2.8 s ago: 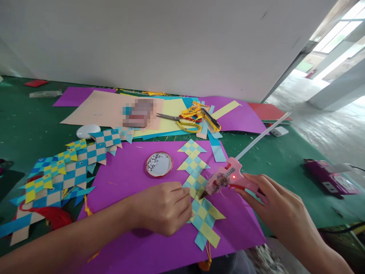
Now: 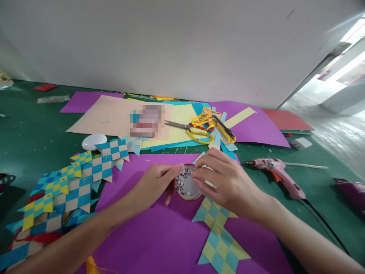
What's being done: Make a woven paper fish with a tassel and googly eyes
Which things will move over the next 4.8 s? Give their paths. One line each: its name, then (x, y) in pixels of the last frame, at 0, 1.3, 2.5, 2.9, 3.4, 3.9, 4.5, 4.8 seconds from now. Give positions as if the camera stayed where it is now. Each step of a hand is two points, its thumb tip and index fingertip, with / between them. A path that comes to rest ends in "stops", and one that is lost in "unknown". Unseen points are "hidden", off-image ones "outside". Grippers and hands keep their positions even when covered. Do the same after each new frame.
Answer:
right hand: (198, 176)/(195, 180) (214, 153)/(215, 156) (210, 152)/(207, 155) (209, 155)/(204, 158) (209, 153)/(205, 156) (203, 169)/(196, 170) (190, 182)/(187, 185) (188, 181)/(186, 184)

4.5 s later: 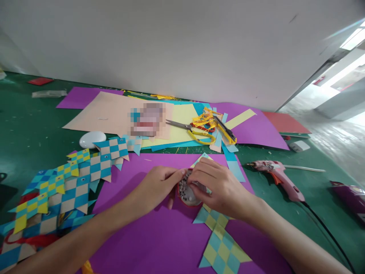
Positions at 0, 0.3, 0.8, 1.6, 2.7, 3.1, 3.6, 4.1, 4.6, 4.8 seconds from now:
right hand: (193, 183)/(189, 186) (191, 182)/(188, 185) (191, 182)/(190, 184) (219, 168)/(217, 171) (218, 177)/(208, 178) (220, 174)/(210, 174) (206, 187)/(199, 188) (202, 186)/(199, 191) (199, 189)/(197, 193) (205, 184)/(202, 189)

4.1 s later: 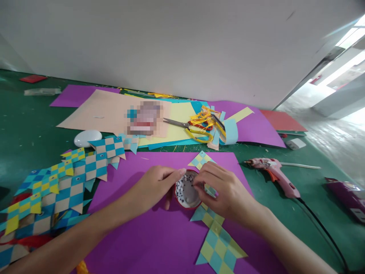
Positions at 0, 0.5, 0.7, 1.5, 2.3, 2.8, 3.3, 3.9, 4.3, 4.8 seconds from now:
right hand: (199, 184)/(196, 189) (195, 187)/(194, 191) (202, 182)/(198, 186) (212, 179)/(210, 182) (197, 188)/(196, 193) (207, 182)/(204, 188) (219, 194)/(216, 199) (217, 196)/(215, 202) (219, 201)/(212, 205) (221, 201)/(214, 203)

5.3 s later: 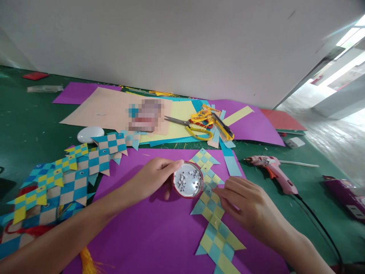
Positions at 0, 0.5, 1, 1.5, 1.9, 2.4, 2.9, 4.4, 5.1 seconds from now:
red-rimmed lid of googly eyes: (188, 180) (188, 180) (190, 183) (188, 187) (186, 189) (188, 188) (190, 189) stops
left hand: (183, 162)/(175, 185) (184, 161)/(175, 184) (187, 164)/(178, 185) stops
right hand: (220, 194)/(214, 197) (218, 197)/(210, 198) (223, 187)/(214, 186) (202, 183)/(200, 188) (199, 183)/(198, 187) (211, 185)/(207, 188) (228, 220)/(224, 230) (233, 234)/(220, 231) (240, 227)/(229, 222)

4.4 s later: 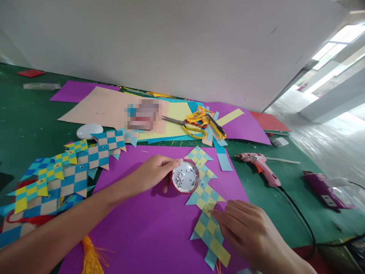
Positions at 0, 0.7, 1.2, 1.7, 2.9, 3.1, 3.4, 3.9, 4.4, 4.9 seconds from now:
red-rimmed lid of googly eyes: (185, 177) (186, 177) (169, 188) (157, 201) stops
left hand: (183, 160)/(175, 181) (183, 160)/(176, 181) (168, 168)/(151, 185) (154, 160)/(146, 166) (197, 161)/(197, 148) (201, 162)/(200, 150) (206, 165)/(207, 157) (205, 169)/(197, 160) (206, 169)/(198, 161) (208, 171)/(203, 164)
right hand: (223, 218)/(211, 217) (229, 212)/(220, 208) (236, 230)/(225, 223) (225, 248)/(221, 223) (236, 212)/(224, 203) (225, 166)/(221, 167) (212, 165)/(215, 174) (212, 175)/(217, 179) (206, 187)/(205, 185) (215, 185)/(213, 188)

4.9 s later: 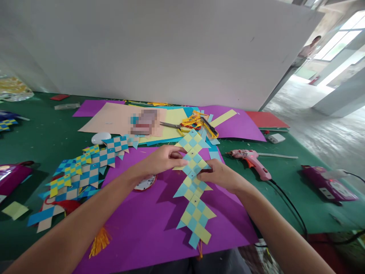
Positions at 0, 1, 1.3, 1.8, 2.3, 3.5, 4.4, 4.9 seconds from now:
left hand: (190, 164)/(189, 159) (186, 182)/(174, 168) (186, 181)/(176, 169) (185, 179)/(171, 165) (187, 183)/(178, 170) (188, 183)/(178, 172) (187, 182)/(179, 171) (187, 183)/(183, 172)
right hand: (199, 177)/(198, 180) (243, 158)/(234, 151) (209, 213)/(208, 210) (280, 172)/(278, 185) (198, 201)/(195, 204) (194, 200)/(194, 204) (225, 187)/(227, 196) (215, 191)/(218, 204)

